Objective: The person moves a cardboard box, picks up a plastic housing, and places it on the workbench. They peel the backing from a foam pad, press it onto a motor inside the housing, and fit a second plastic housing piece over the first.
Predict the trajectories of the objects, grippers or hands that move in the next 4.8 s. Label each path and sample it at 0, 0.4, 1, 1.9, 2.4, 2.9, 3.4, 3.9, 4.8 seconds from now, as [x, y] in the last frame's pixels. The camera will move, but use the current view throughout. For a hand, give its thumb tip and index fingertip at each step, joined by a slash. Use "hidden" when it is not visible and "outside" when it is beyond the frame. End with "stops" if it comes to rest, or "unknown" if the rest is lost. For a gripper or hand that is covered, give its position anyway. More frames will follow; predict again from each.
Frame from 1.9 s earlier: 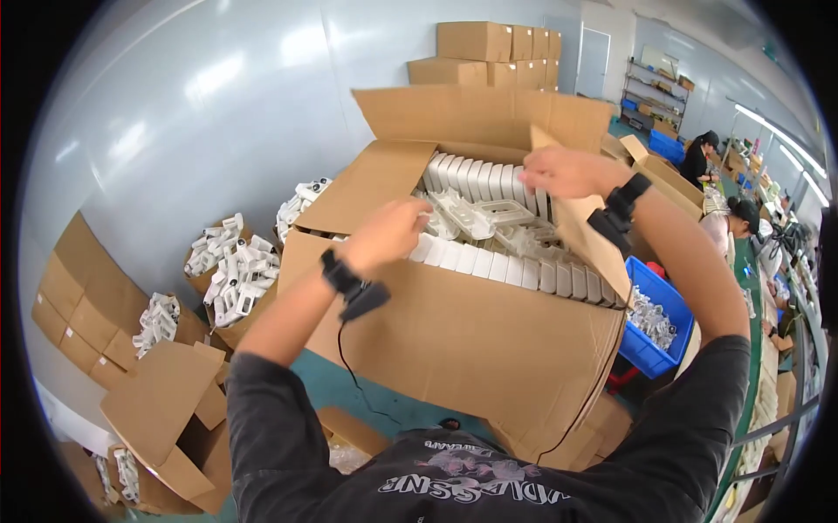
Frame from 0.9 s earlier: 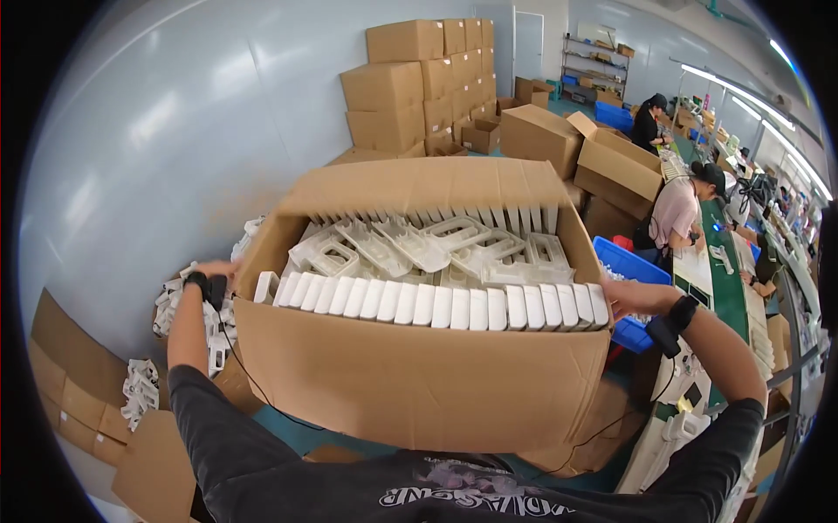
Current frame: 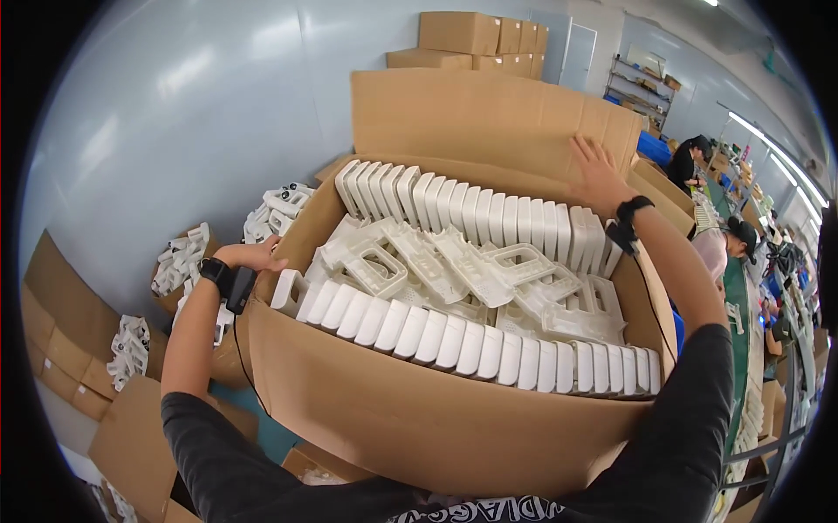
cardboard box of white plastic shells: [458, 294] [458, 306] [494, 329] [502, 326] [462, 293] [449, 292] [461, 319] [463, 325] [454, 338]
left hand: [283, 268]/[277, 243] [308, 237]/[293, 245] [296, 238]/[290, 238] [284, 223]/[287, 223] [293, 233]/[299, 231] [298, 251]/[303, 250] [307, 279]/[310, 280] [375, 300]/[377, 295] [344, 312]/[335, 306]
right hand: [570, 185]/[570, 139] [556, 208]/[577, 213] [623, 337]/[629, 336] [633, 341]/[632, 338] [622, 350]/[618, 342] [624, 351]/[616, 345] [628, 362]/[623, 358] [593, 362]/[593, 350] [581, 321]/[608, 307]

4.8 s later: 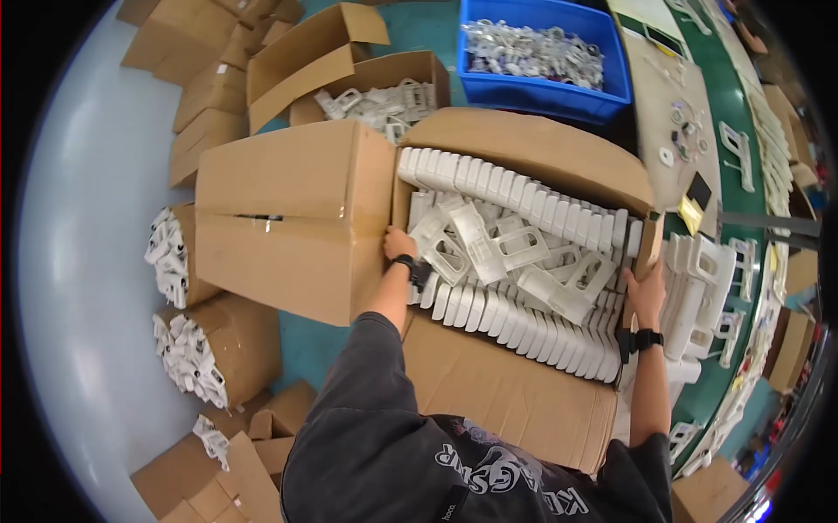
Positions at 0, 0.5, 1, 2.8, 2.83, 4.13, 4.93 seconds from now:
cardboard box of white plastic shells: [513, 268] [510, 269] [503, 261] [536, 270] [535, 271] [534, 257] [528, 236]
red plastic stool: hidden hidden [553, 421] [553, 421] [553, 421] [513, 388] [544, 434]
left hand: [404, 234]/[393, 229] [400, 254]/[393, 259] [388, 278]/[381, 279] [570, 357]/[583, 332] [570, 355]/[581, 332] [554, 333]/[560, 323] [559, 314]/[569, 307]
right hand: [630, 267]/[658, 254] [637, 270]/[643, 261] [635, 228]/[639, 220] [641, 368]/[634, 371] [640, 367]/[634, 370] [568, 331]/[564, 329] [515, 495]/[518, 490]

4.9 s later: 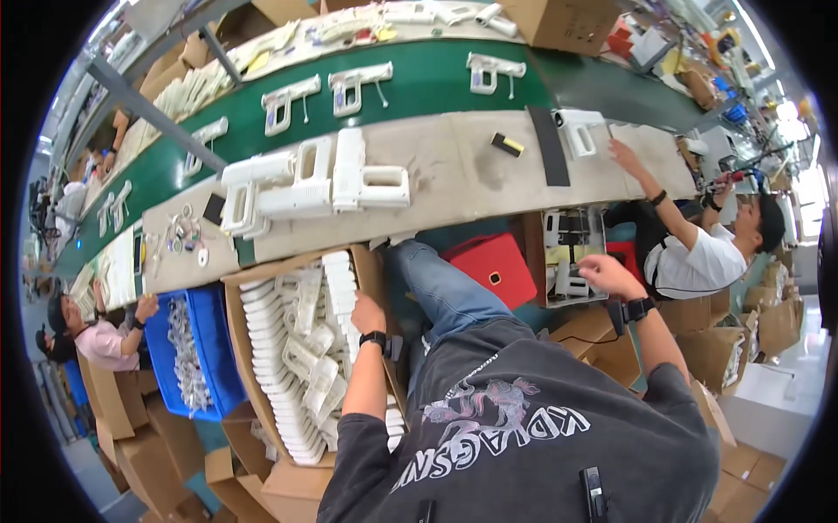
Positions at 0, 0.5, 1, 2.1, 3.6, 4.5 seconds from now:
cardboard box of white plastic shells: [312, 356] [384, 266] stops
black foam pad sheet with yellow backing: [507, 144] [507, 144] [505, 155] [541, 185] [483, 173] [486, 176]
white plastic housing with motor and wires: [492, 71] [492, 71] [492, 71] [478, 158] [489, 151] [489, 151]
left hand: [368, 303]/[359, 295] [415, 244]/[398, 238] [500, 91]/[467, 69] [487, 187]/[462, 177] [488, 193]/[470, 181] [487, 191]/[475, 181]
right hand: [581, 273]/[578, 267] [577, 192]/[574, 191] [514, 177]/[511, 156] [549, 203]/[538, 182] [490, 185]/[480, 169] [492, 181]/[489, 170]

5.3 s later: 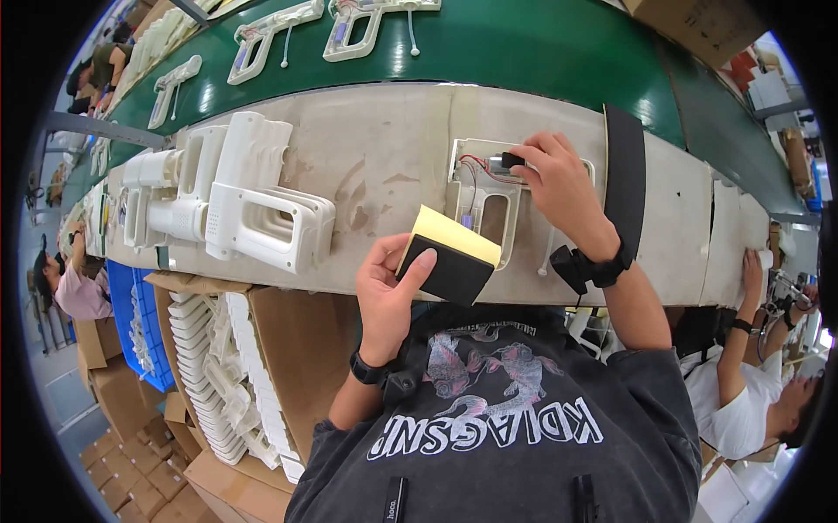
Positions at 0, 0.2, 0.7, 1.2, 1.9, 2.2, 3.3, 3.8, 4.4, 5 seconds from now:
black foam pad sheet with yellow backing: [449, 258] [449, 254] [449, 257] [432, 267] [392, 208] [385, 198] stops
white plastic housing with motor and wires: [504, 180] [504, 180] [504, 180] [504, 180] [504, 180] [504, 180] [504, 180] [525, 192] [521, 191] [573, 191]
white plastic housing cover: [254, 196] [254, 196] [254, 196] [254, 196] [254, 196] [254, 196] [482, 187] [528, 177] [522, 178] [575, 176]
small black foam square: hidden hidden hidden [462, 250] [466, 232] [464, 233] hidden hidden hidden hidden
left hand: [427, 256]/[418, 235] [426, 246]/[419, 228] [440, 254]/[430, 248] [433, 268]/[421, 256] [369, 218]/[361, 208] [403, 273]/[386, 248] [443, 214]/[462, 129] [496, 195]/[527, 141] [473, 185]/[505, 131] [528, 179]/[549, 122]
right hand: [520, 168]/[515, 151] [521, 168]/[516, 148] [471, 275]/[462, 241] [474, 267]/[460, 240] [500, 228]/[456, 218] [535, 214]/[499, 197] [598, 207]/[611, 143] [579, 201]/[579, 153] [574, 197]/[569, 151] [612, 194]/[606, 150]

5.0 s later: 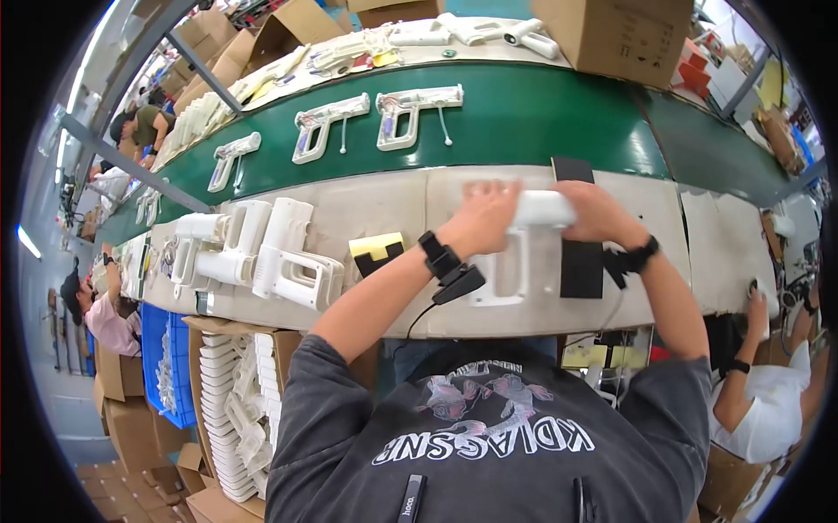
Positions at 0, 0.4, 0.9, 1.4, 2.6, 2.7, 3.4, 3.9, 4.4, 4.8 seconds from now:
black foam pad sheet with yellow backing: [377, 254] [377, 254] [377, 254] [377, 254] [404, 311] [407, 307] [390, 259] [390, 248] stops
white plastic housing with motor and wires: [521, 233] [695, 221] [704, 225] stops
white plastic housing with motor and wires: [412, 110] [412, 104] [426, 124] [458, 242] [458, 242] [458, 242] [458, 242] [480, 243] stops
white plastic housing cover: [517, 220] [700, 216] [707, 221] stops
small black foam square: hidden hidden hidden hidden [436, 310] [441, 304] [512, 218] [536, 239] [528, 232] [523, 235]
left hand: [491, 235]/[501, 184] [421, 132]/[372, 114] [425, 167]/[375, 140] [466, 292]/[423, 256] [409, 335]/[403, 316] [409, 332]/[403, 312] [389, 264]/[372, 238] [469, 248]/[477, 231] [464, 245]/[474, 228] [468, 244]/[472, 226]
right hand: [568, 231]/[553, 194] [707, 260]/[718, 243] [702, 247]/[719, 231] [559, 248]/[558, 202] [448, 320]/[430, 303] [454, 306]/[439, 289] [517, 227]/[515, 209] [530, 249]/[537, 231] [524, 243]/[531, 223] [520, 245]/[527, 226]

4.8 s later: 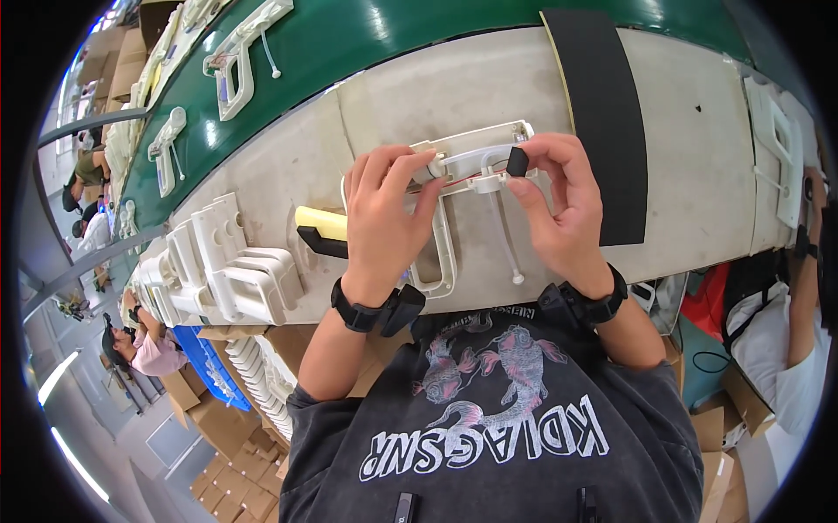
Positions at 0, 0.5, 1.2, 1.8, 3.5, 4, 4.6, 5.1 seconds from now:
black foam pad sheet with yellow backing: [322, 231] [322, 231] [334, 232] [331, 288] [320, 246] [293, 272] stops
white plastic housing with motor and wires: [445, 183] [439, 181] [428, 199] stops
white plastic housing cover: [238, 260] [238, 260] [238, 260] [238, 260] [238, 260] [242, 258] [250, 245] [397, 205]
small black foam square: [517, 162] [511, 161] [427, 167] [410, 177] [410, 177] [410, 177] [410, 177] hidden
small black foam square: hidden hidden hidden hidden [412, 251] [396, 264] stops
left hand: [433, 182]/[431, 155] [427, 178]/[436, 157] [354, 235]/[297, 217] [353, 278]/[346, 256] [365, 256]/[307, 248] [245, 288]/[218, 288] [248, 264]/[209, 254] [367, 248]/[340, 176]
right hand: [514, 179]/[521, 146] [512, 181]/[517, 144] [442, 176]/[417, 156] [392, 279]/[360, 266] [422, 264]/[393, 250] [421, 277]/[400, 277] [451, 272]/[434, 270] [523, 197]/[480, 108]

